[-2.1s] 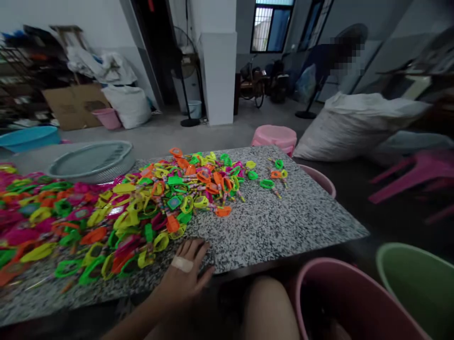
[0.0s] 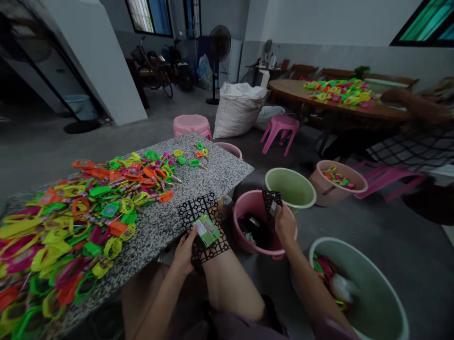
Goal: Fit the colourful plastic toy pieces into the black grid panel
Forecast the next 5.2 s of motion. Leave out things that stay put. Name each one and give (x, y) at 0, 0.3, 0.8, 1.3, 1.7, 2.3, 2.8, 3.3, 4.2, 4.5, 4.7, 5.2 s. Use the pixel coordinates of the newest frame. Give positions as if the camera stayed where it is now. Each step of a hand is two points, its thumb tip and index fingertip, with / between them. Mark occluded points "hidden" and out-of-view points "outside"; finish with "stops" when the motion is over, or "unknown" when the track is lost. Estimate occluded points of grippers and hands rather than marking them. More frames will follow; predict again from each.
black grid panel with green label: (206, 230) (204, 231) (206, 242) (183, 222) (163, 225) (169, 223) stops
second black grid panel: (272, 206) (272, 206) (204, 222) (183, 216) (162, 223) (169, 223) stops
yellow toy watch piece: hidden hidden hidden hidden hidden (173, 197) (164, 189) (134, 215) stops
orange toy watch piece: (166, 196) (166, 196) (166, 196) (166, 196) (166, 196) (166, 196) (166, 196) (166, 196) (174, 187) (179, 183) (170, 195) (150, 209)
left hand: (197, 226)/(201, 227) (194, 227)/(197, 228) (196, 236)/(199, 238) (165, 239)/(164, 234) (169, 237)/(167, 225) (166, 236)/(157, 223) (164, 234)/(146, 222) (164, 236)/(142, 223) (162, 227)/(154, 221) (157, 225)/(156, 225) (157, 225)/(152, 221) (155, 226)/(149, 222)
right hand: (280, 207)/(277, 210) (275, 209)/(276, 207) (208, 218)/(209, 215) (194, 220)/(191, 212) (168, 229)/(163, 218) (186, 192)/(185, 190) (179, 191)/(178, 186) (143, 226)/(148, 221) (169, 205)/(172, 198) (171, 193)/(182, 186) (162, 204)/(169, 205) (156, 222)/(151, 217)

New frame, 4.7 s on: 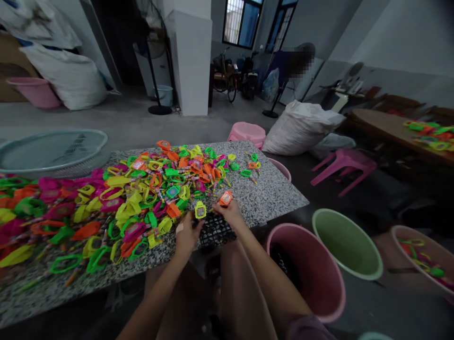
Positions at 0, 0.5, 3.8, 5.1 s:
orange toy watch piece: (226, 199) (203, 204) stops
green toy watch piece: (245, 173) (245, 173) (245, 175) (217, 202)
left hand: (202, 220)/(198, 214) (200, 220)/(196, 214) (200, 221)/(197, 214) (213, 210)/(202, 192)
right hand: (214, 203)/(217, 206) (202, 217)/(199, 210) (251, 180)/(250, 179) (213, 213)/(210, 209)

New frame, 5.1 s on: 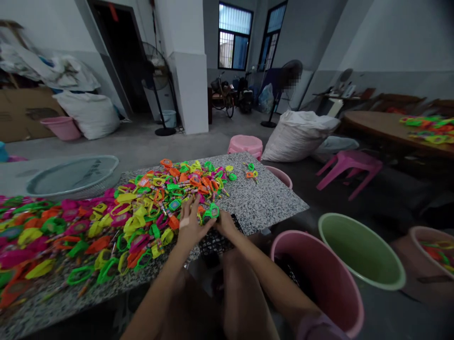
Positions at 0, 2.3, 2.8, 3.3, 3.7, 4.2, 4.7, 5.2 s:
yellow toy watch piece: (229, 168) (229, 168) (229, 168) (230, 174) (236, 192) (227, 204) (225, 212) (221, 217)
orange toy watch piece: (249, 175) (249, 175) (249, 175) (248, 188) (247, 202) stops
yellow toy watch piece: (255, 174) (255, 174) (251, 177) (248, 180) (251, 186) (256, 195) stops
green toy watch piece: (232, 177) (232, 177) (232, 177) (232, 177) (240, 205) (239, 208) (238, 213) (238, 213)
left hand: (210, 219)/(199, 203) (205, 238)/(194, 222) unknown

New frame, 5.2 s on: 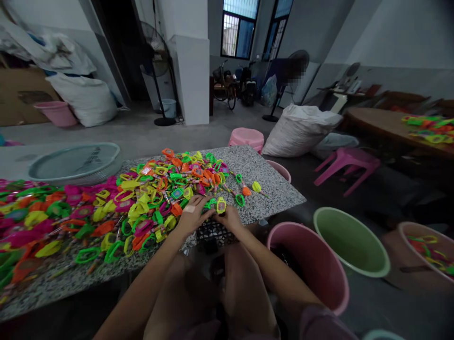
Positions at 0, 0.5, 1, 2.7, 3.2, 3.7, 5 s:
orange toy watch piece: (246, 191) (245, 189) (244, 188) hidden hidden (230, 204) (225, 209)
left hand: (213, 209)/(214, 197) (218, 211)/(219, 193) (219, 208)/(218, 197) (222, 215)/(221, 195) (219, 208)/(221, 195) (221, 213)/(220, 194) (217, 206)/(218, 192)
right hand: (214, 216)/(215, 216) (237, 202)/(241, 195) (242, 197)/(236, 199) unknown

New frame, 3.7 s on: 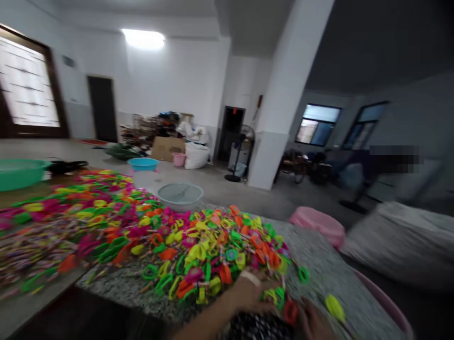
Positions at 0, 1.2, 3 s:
orange toy watch piece: (290, 312) (285, 315) outside
yellow toy watch piece: (335, 307) (335, 307) outside
left hand: (277, 317)/(280, 285) (273, 302)/(278, 280) outside
right hand: (300, 309)/(295, 298) (275, 318)/(274, 306) outside

